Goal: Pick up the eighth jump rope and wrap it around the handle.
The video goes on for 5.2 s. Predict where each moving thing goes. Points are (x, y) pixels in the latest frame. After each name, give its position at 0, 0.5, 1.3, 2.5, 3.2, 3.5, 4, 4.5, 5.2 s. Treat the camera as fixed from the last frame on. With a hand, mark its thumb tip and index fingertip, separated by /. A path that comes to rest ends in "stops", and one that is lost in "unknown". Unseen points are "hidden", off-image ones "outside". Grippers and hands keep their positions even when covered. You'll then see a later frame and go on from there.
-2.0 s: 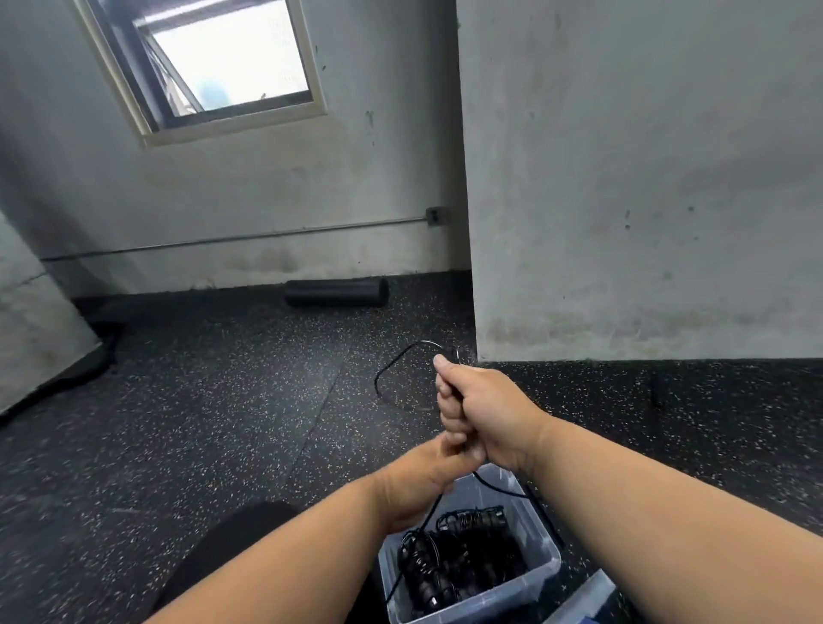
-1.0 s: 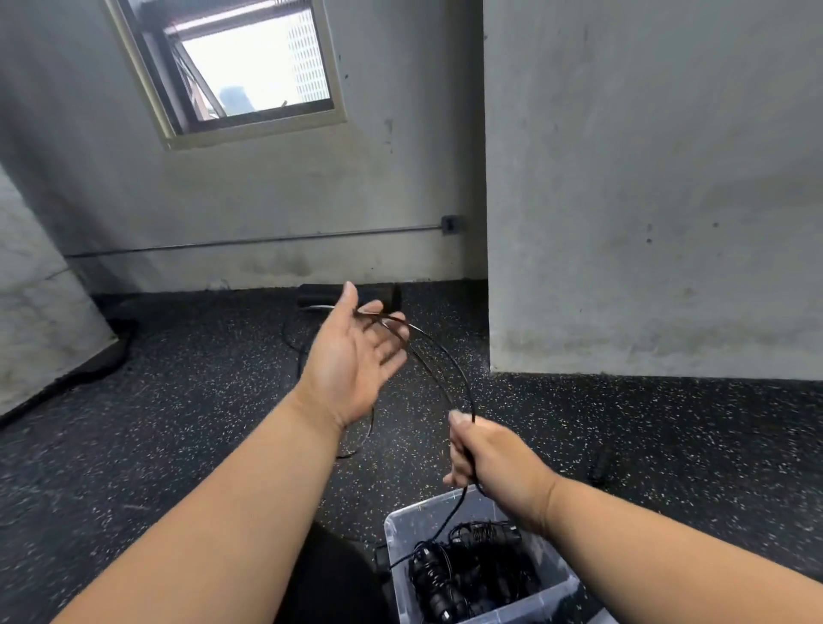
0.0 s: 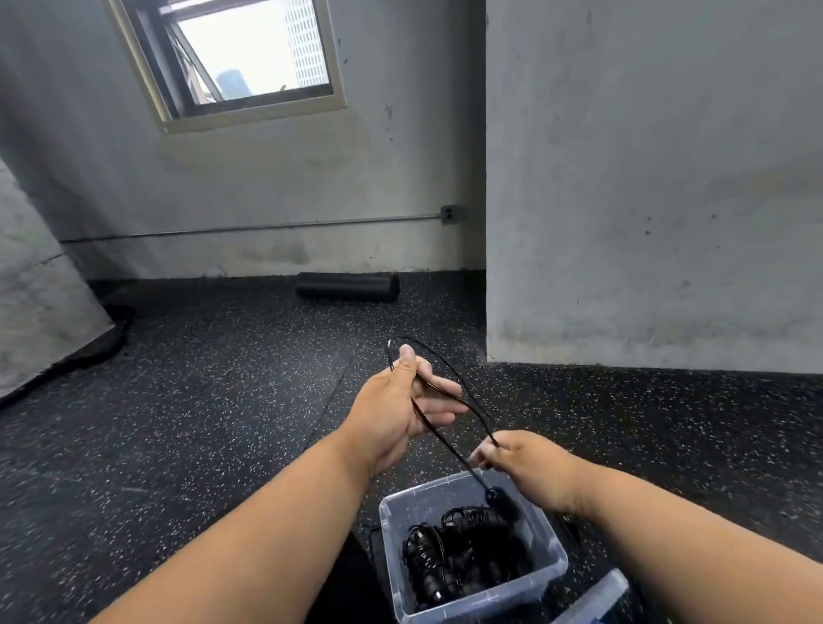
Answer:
black jump rope with foam handles: (457, 431) (474, 445) (412, 526) (466, 509) (425, 497) (421, 490) (419, 482) (427, 478) (422, 493)
left hand: (407, 346)/(429, 372) (472, 426)/(494, 431) (394, 337)/(418, 364) (432, 396)/(454, 412) (365, 380)/(384, 385) (356, 380)/(376, 384) (352, 376)/(371, 384) (371, 373)/(391, 379) (369, 379)/(389, 386)
right hand: (481, 448)/(474, 464) (477, 361)/(454, 373) (476, 522)/(442, 491) (444, 493)/(440, 479) (414, 475)/(402, 469) (419, 445)/(386, 477) (422, 433)/(385, 475) (427, 442)/(397, 476) (403, 467)/(386, 492)

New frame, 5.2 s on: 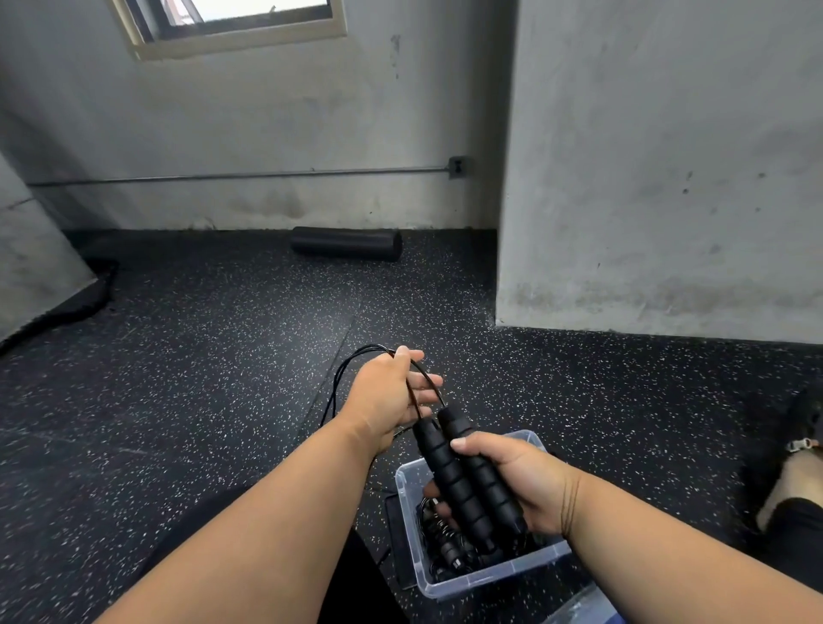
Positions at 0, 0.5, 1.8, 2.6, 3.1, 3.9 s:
black jump rope with foam handles: (468, 476) (491, 451) (413, 374) (426, 426) (494, 493) (418, 384)
left hand: (401, 348)/(423, 355) (451, 375)/(430, 356) (427, 411)/(424, 390) (418, 473)/(409, 430) (473, 535)/(473, 487) (415, 419)/(416, 379)
right hand: (450, 449)/(429, 475) (480, 460)/(492, 462) (465, 432)/(500, 435) (459, 438)/(480, 434) (477, 450)/(488, 430) (455, 452)/(477, 462)

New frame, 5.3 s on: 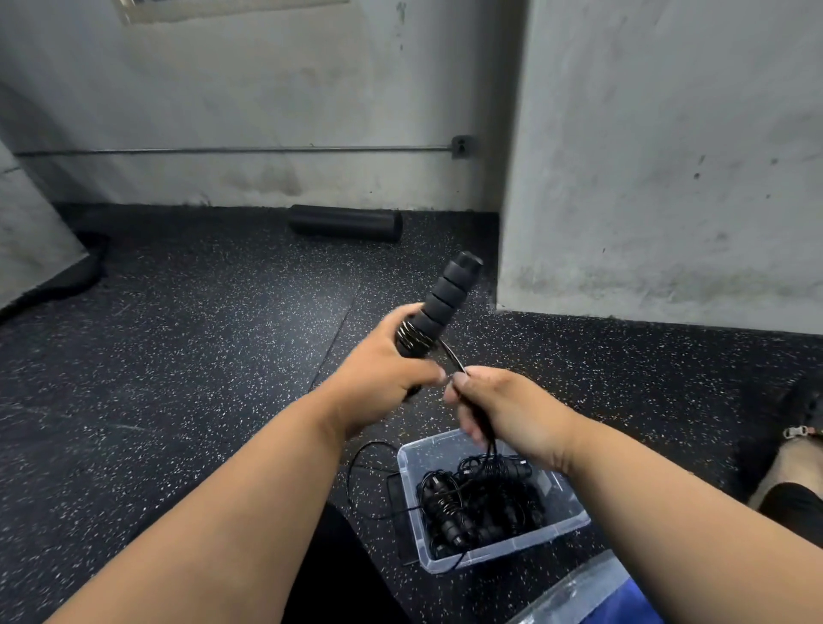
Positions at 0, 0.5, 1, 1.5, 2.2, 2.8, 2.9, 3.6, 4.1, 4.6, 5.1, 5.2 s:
black jump rope with foam handles: (422, 331) (393, 350) (448, 406) (426, 393) (474, 405) (438, 408) (442, 421) (446, 389) (432, 402) (493, 448) (451, 362) (449, 374)
left hand: (443, 377)/(437, 309) (387, 381)/(379, 346) (427, 436)/(450, 395) (410, 417)/(426, 380) (472, 444)/(487, 366) (421, 427)/(441, 388) (426, 445)/(448, 403) (466, 430)/(460, 381) (435, 435)/(446, 370) (489, 500)/(511, 440) (476, 390)/(461, 353) (470, 405)/(458, 360)
right hand: (458, 374)/(449, 404) (435, 380)/(433, 416) (462, 375)/(482, 380) (456, 405)/(476, 407) (486, 387)/(487, 400) (449, 436)/(481, 442) (457, 450)/(480, 445) (475, 381)/(491, 412) (446, 423)/(479, 424) (495, 430)/(510, 410) (486, 398)/(487, 413) (486, 406)/(498, 420)

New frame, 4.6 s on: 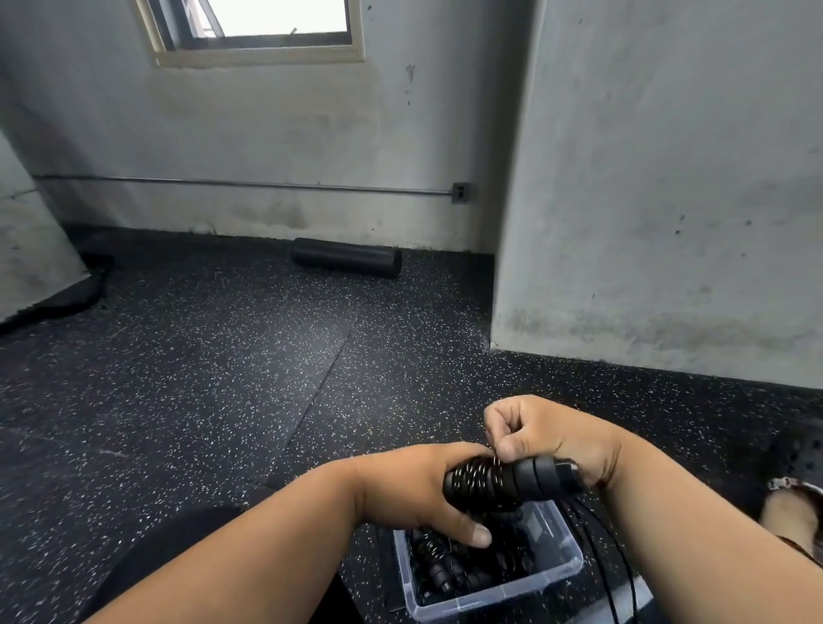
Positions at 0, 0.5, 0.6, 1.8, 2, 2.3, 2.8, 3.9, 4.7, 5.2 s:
black jump rope with foam handles: (486, 484) (447, 398) (445, 410) (511, 479) (513, 477) (508, 452) (484, 412) (445, 390) (449, 386) (442, 378)
left hand: (481, 537)/(503, 478) (471, 426)/(457, 390) (465, 442)/(454, 396) (522, 530)/(520, 426) (527, 519)/(527, 442) (521, 480)/(521, 429) (498, 416)/(492, 411) (458, 379)/(451, 370) (462, 380)/(454, 371) (457, 378)/(443, 365)
right hand: (489, 465)/(503, 447) (480, 435)/(481, 450) (480, 443)/(491, 458) (521, 434)/(534, 445) (526, 433)/(532, 446) (531, 411)/(531, 437) (513, 408)/(503, 437) (481, 456)/(483, 440) (461, 425)/(475, 425) (446, 449)/(452, 449)

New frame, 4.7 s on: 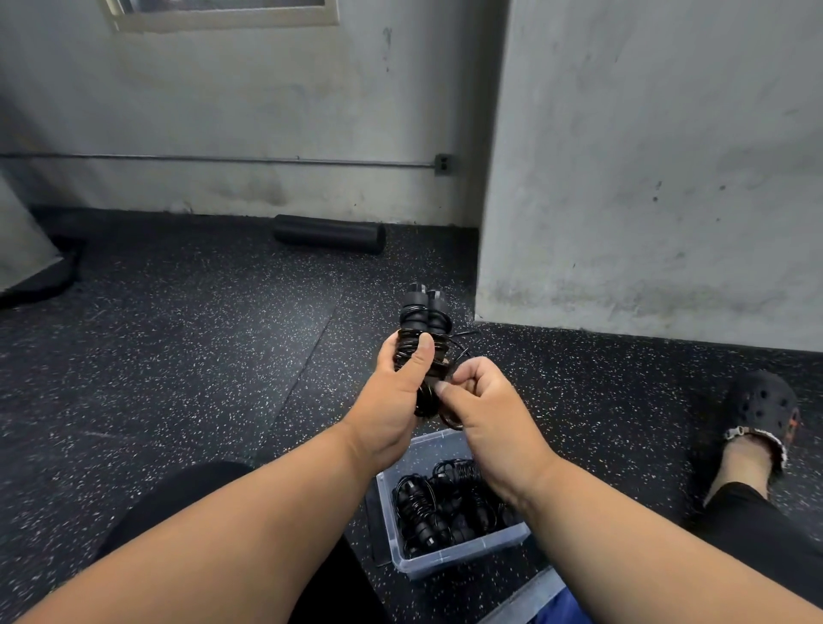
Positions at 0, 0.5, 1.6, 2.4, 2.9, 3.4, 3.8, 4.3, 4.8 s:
black jump rope with foam handles: (422, 347) (415, 340) (407, 349) (396, 343) (390, 342) (404, 340) (390, 340) (439, 371) (443, 378)
left hand: (434, 340)/(428, 334) (429, 338)/(418, 328) (422, 337)/(406, 337) (420, 334)/(392, 333) (414, 328)/(382, 325) (426, 348)/(396, 320) (411, 347)/(384, 318) (444, 359)/(447, 350) (460, 389)/(449, 363)
right hand: (434, 383)/(447, 383) (420, 406)/(424, 405) (435, 394)/(434, 394) (419, 405)/(415, 402) (439, 403)/(461, 417) (454, 389)/(486, 399) (447, 379)/(467, 388) (468, 337)/(466, 342) (469, 341)/(477, 354)

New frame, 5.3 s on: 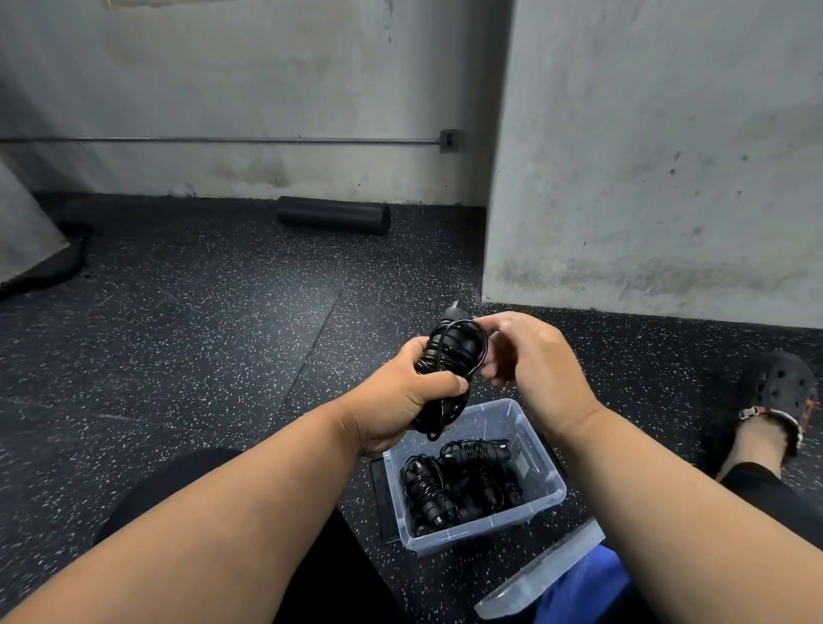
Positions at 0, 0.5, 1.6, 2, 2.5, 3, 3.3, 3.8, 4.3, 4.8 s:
black jump rope with foam handles: (449, 367) (446, 361) (443, 381) (442, 375) (427, 375) (440, 392) (447, 376) (435, 385) (445, 383) (439, 392)
left hand: (465, 387)/(454, 355) (459, 387)/(456, 346) (462, 404)/(457, 371) (459, 401)/(464, 371) (446, 397)/(447, 371) (459, 421)/(459, 388) (465, 396)/(462, 373) (443, 322)/(476, 375) (454, 354)/(469, 386) (460, 370)/(462, 393)
right hand: (496, 326)/(470, 332) (472, 330)/(475, 336) (457, 359)/(476, 362) (474, 359)/(474, 354) (465, 361)/(443, 364) (475, 372)/(484, 361) (488, 344)/(476, 336) (471, 345)/(470, 347) (485, 336)/(489, 334) (469, 348)/(478, 342)

